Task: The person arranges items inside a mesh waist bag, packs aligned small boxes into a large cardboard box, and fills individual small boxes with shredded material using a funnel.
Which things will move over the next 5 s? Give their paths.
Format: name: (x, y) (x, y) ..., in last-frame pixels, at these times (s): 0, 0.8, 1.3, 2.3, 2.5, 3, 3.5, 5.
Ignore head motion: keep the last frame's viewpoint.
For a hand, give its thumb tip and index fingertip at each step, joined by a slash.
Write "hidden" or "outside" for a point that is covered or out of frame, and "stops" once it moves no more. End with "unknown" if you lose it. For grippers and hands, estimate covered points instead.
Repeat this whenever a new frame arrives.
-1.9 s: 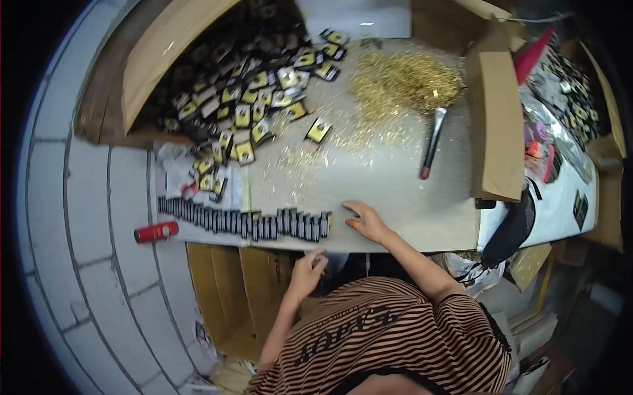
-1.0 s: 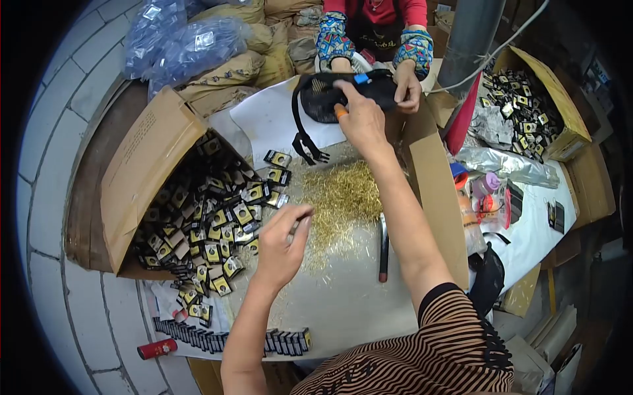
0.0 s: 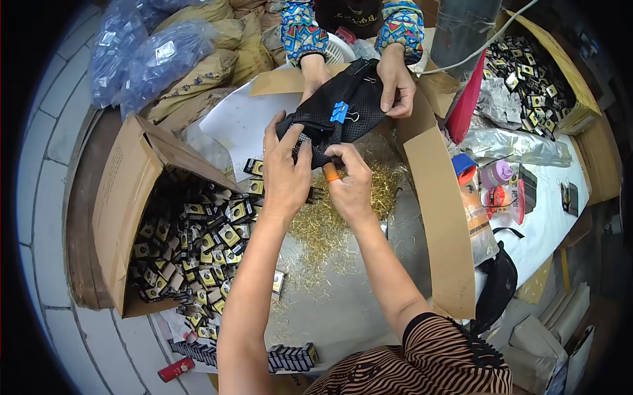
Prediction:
black mesh waist bag: (496, 286) (496, 286) (496, 286) (496, 286) (496, 286) (473, 248) (443, 261) (435, 253)
row of small black and yellow boxes: (282, 357) (282, 357) (282, 357) (322, 308) (307, 308) (239, 308) (227, 329) hidden
left hand: (306, 146)/(305, 128) (306, 172)/(306, 148) (253, 366)/(243, 356) (309, 299)/(304, 292) (278, 312)/(273, 300) (248, 300)/(251, 289) (339, 297)/(357, 292) (389, 282)/(382, 275)
right hand: (331, 170)/(327, 154) (334, 170)/(328, 158) (366, 265)/(364, 256) (337, 296)/(352, 282) (329, 283)/(344, 274) (458, 255)/(476, 248) (411, 288)/(425, 279) (402, 293)/(404, 293)

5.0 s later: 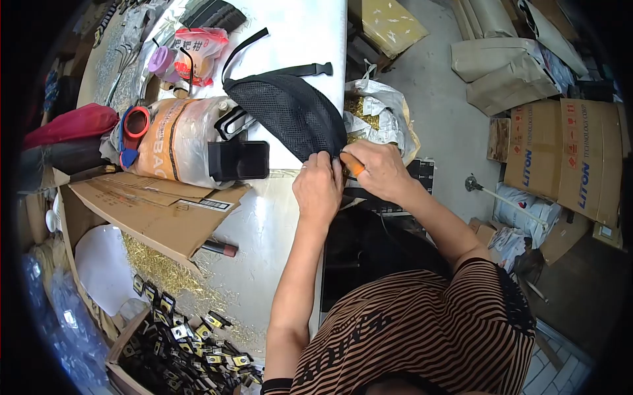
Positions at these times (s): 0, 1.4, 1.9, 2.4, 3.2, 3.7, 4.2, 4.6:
black mesh waist bag: (295, 115) (290, 116) (288, 111) (288, 113) (289, 113) (287, 114) (287, 115) (281, 116)
left hand: (333, 163)/(323, 167) (290, 176)/(288, 179) (309, 170)/(313, 152) (305, 174)/(309, 151) (305, 175)/(311, 152) (303, 176)/(309, 153) (304, 177)/(309, 155) (313, 193)/(312, 168)
right hand: (350, 156)/(352, 154) (348, 152)/(353, 150) (343, 151)/(347, 149) (344, 152)/(345, 146) (343, 153)/(346, 149) (338, 154)/(343, 151) (344, 150)/(346, 146) (325, 111)/(311, 105)

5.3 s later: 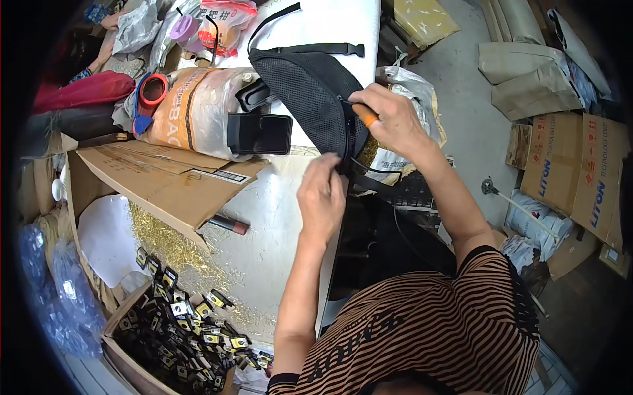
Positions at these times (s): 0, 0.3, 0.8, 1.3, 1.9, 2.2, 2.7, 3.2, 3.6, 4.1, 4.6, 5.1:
black mesh waist bag: (314, 101) (312, 87) (305, 32) stops
row of small black and yellow boxes: hidden hidden hidden (303, 311) (303, 311) (303, 311) (284, 282) (297, 295) (296, 290) (304, 329) (309, 308) (299, 289)
left hand: (334, 174)/(337, 161) (329, 91)/(317, 112) (326, 137)/(320, 155) (327, 302)/(339, 305) (343, 290)/(350, 285) (304, 298)/(304, 295) (266, 288)/(266, 295) (273, 294)/(274, 303) (269, 286)/(271, 296) (289, 289)/(281, 311) (309, 269)/(296, 291) (297, 265)/(274, 287)
right hand: (367, 105)/(358, 99) (357, 115)/(349, 109) (363, 220)/(360, 207) (394, 297)/(386, 296) (334, 205)/(301, 187) (287, 189)/(265, 165) (255, 193)/(246, 170) (258, 201)/(263, 174) (252, 198)/(258, 168) (278, 208)/(251, 181) (293, 193)/(274, 168) (254, 163)/(262, 127)

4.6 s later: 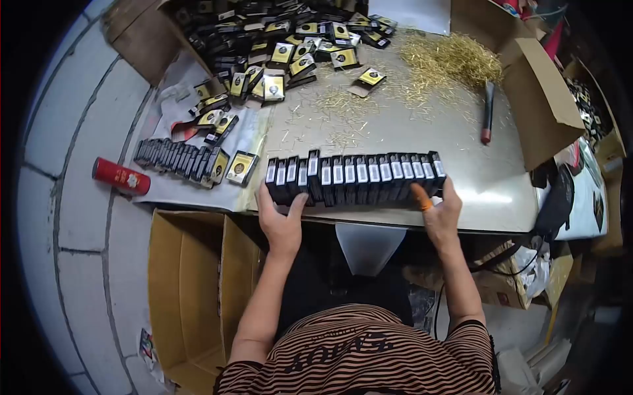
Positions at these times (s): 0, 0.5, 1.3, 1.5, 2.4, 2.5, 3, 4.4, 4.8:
row of small black and yellow boxes: (354, 178) (357, 172) (366, 165) (362, 166) (172, 224) (125, 286) (254, 237) (284, 251) (298, 252)
pair of small black and yellow boxes: hidden (289, 171) (269, 175) (274, 175) (118, 268) (105, 300) (177, 270) (232, 257) (230, 262)
left hand: (303, 197)/(275, 178) (305, 184)/(280, 152) (274, 178)/(256, 167) (279, 176)/(267, 171) (137, 252)/(123, 243) (110, 315)/(94, 313) (235, 246)/(217, 242) (254, 254)/(247, 257) (253, 263)/(244, 258)
right hand: (410, 188)/(429, 171) (436, 153)/(457, 166) (442, 146)/(458, 165) (438, 145)/(453, 165) (291, 126)/(302, 147) (194, 177)/(201, 190) (298, 212)/(301, 222) (310, 246)/(315, 232) (274, 257)/(276, 252)

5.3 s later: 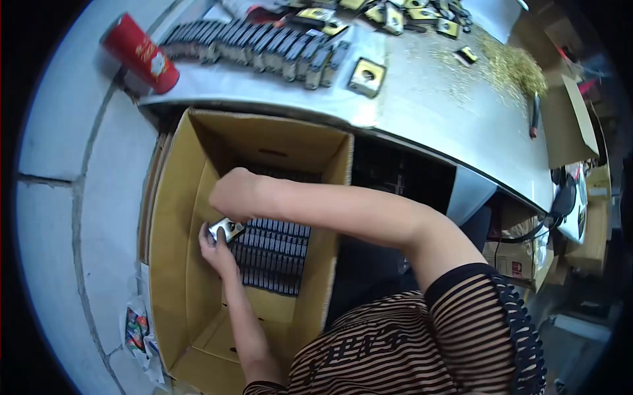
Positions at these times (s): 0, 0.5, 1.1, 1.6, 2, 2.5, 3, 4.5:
small black and yellow box: (367, 77) (367, 77) (304, 94) (355, 73) stops
pair of small black and yellow boxes: (226, 230) (233, 128) (301, 83) (310, 66) stops
small black and yellow box with open flap: hidden hidden hidden hidden (252, 49) (303, 33) (320, 223) (353, 223)
scattered gold shreds: (423, 65) (423, 65) (423, 65) (423, 65) (416, 79) (426, 84) (460, 85) (460, 85)
left hand: (220, 232)/(209, 223) (205, 121)/(200, 99) (241, 58)/(238, 58) (234, 65)/(233, 57) (258, 47)/(241, 50) (298, 44)/(304, 29) (315, 222)/(316, 203) (352, 237)/(351, 211)
right hand: (233, 209)/(238, 206) (338, 153)/(338, 130) (282, 122)/(283, 86) (321, 121)/(318, 98) (359, 108)/(362, 90) (377, 106)/(389, 92) (400, 120)/(407, 103) (407, 211)/(402, 200)

